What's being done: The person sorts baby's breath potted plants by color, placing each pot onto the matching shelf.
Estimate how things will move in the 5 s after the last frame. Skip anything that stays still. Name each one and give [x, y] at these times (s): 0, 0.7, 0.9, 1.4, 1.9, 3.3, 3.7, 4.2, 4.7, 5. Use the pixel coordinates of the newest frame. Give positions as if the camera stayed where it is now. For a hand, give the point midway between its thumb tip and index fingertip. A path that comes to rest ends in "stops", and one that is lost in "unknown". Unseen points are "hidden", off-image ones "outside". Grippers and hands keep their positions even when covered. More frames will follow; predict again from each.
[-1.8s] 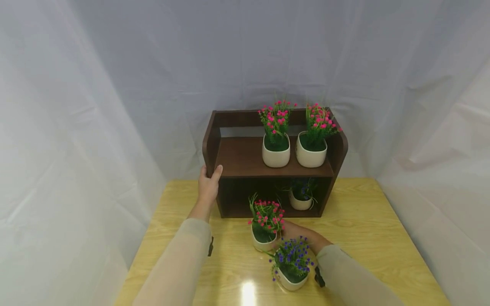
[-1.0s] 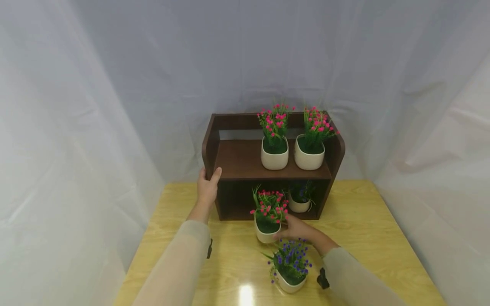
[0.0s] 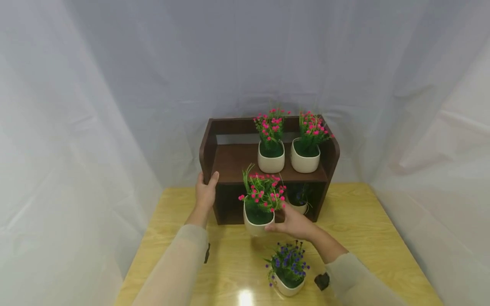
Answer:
pink baby's breath in white pot: [260, 209] [242, 188] [237, 186] [236, 176] [234, 166] [233, 158] [233, 153] stops
right hand: [257, 210] [242, 190] [237, 188] [235, 178] [234, 168] [230, 161] [231, 159] stops

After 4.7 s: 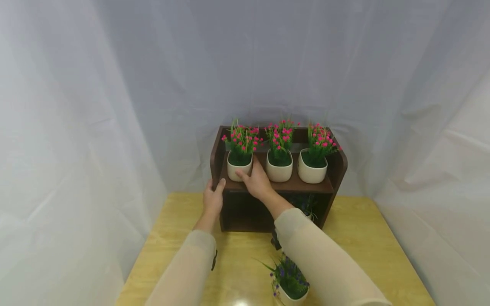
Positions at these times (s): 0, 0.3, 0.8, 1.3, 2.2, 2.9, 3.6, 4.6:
right hand: [238, 161] [240, 161] [246, 171] [259, 194] [308, 243] [314, 269] [294, 276] [287, 278]

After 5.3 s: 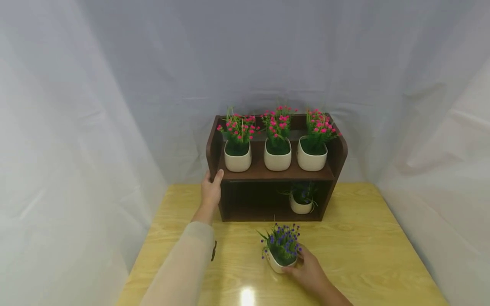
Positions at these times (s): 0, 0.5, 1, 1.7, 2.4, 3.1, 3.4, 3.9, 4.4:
purple baby's breath in white pot: [282, 250] [271, 228] [263, 216] [260, 208] [258, 204] stops
right hand: [280, 251] [268, 230] [259, 218] [256, 209] [252, 206] [252, 202] [252, 201] [252, 202] [252, 209]

